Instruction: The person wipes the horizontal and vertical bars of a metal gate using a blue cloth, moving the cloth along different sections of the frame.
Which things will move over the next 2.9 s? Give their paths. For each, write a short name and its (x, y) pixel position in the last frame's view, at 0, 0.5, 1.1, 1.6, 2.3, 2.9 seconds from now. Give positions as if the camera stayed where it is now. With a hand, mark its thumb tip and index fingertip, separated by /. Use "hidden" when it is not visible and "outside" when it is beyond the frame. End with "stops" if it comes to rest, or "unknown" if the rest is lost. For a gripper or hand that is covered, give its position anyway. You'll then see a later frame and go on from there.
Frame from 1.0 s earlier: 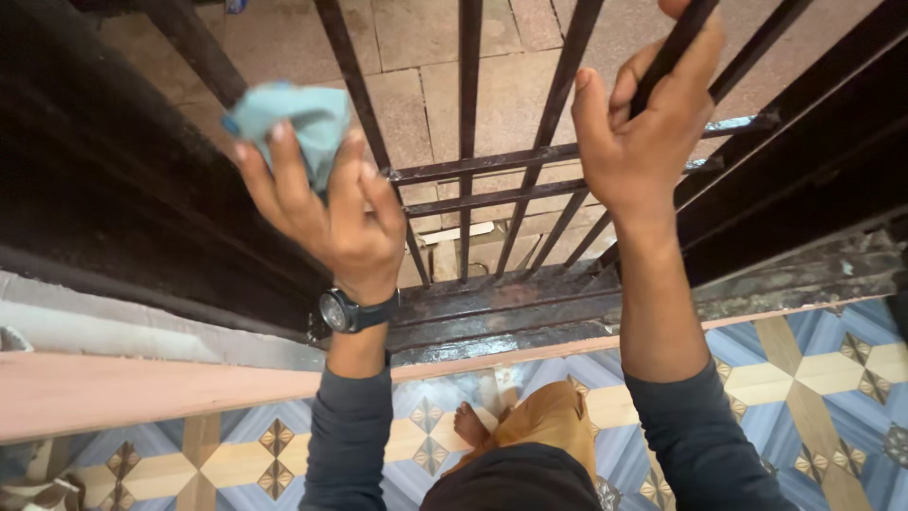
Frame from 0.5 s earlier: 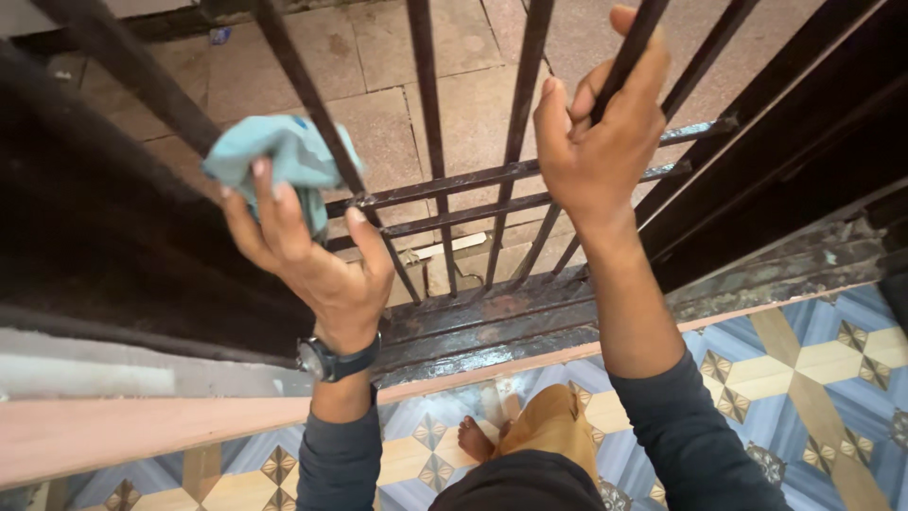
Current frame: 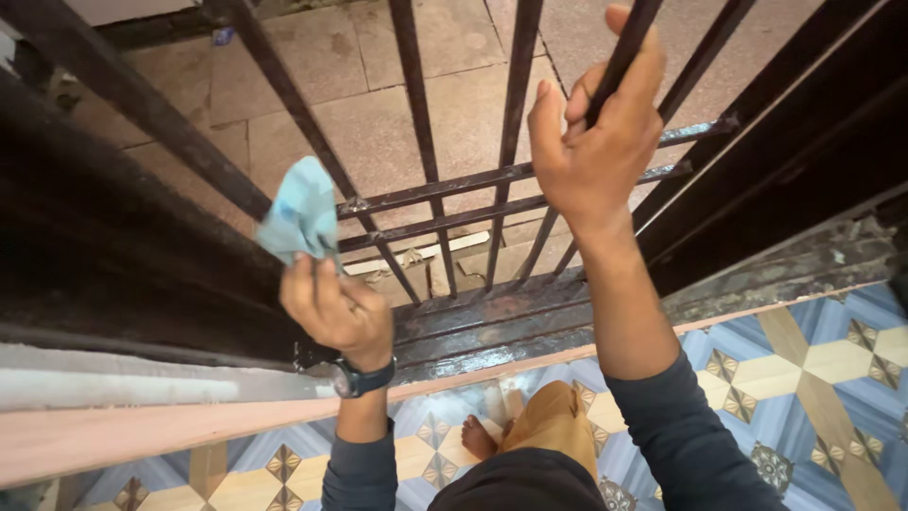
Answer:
light blue cloth: (302, 213) (332, 243) (369, 274) (383, 297) (377, 295) (385, 301)
left hand: (331, 275)/(325, 256) (367, 265)/(345, 252) (412, 298)/(387, 280) (422, 320)/(391, 296) (406, 332)/(387, 282) (403, 323)/(391, 283)
right hand: (554, 79)/(618, 19) (571, 90)/(643, 32) (580, 75)/(590, 98) (576, 75)/(584, 90) (581, 73)/(600, 114) (572, 81)/(602, 112)

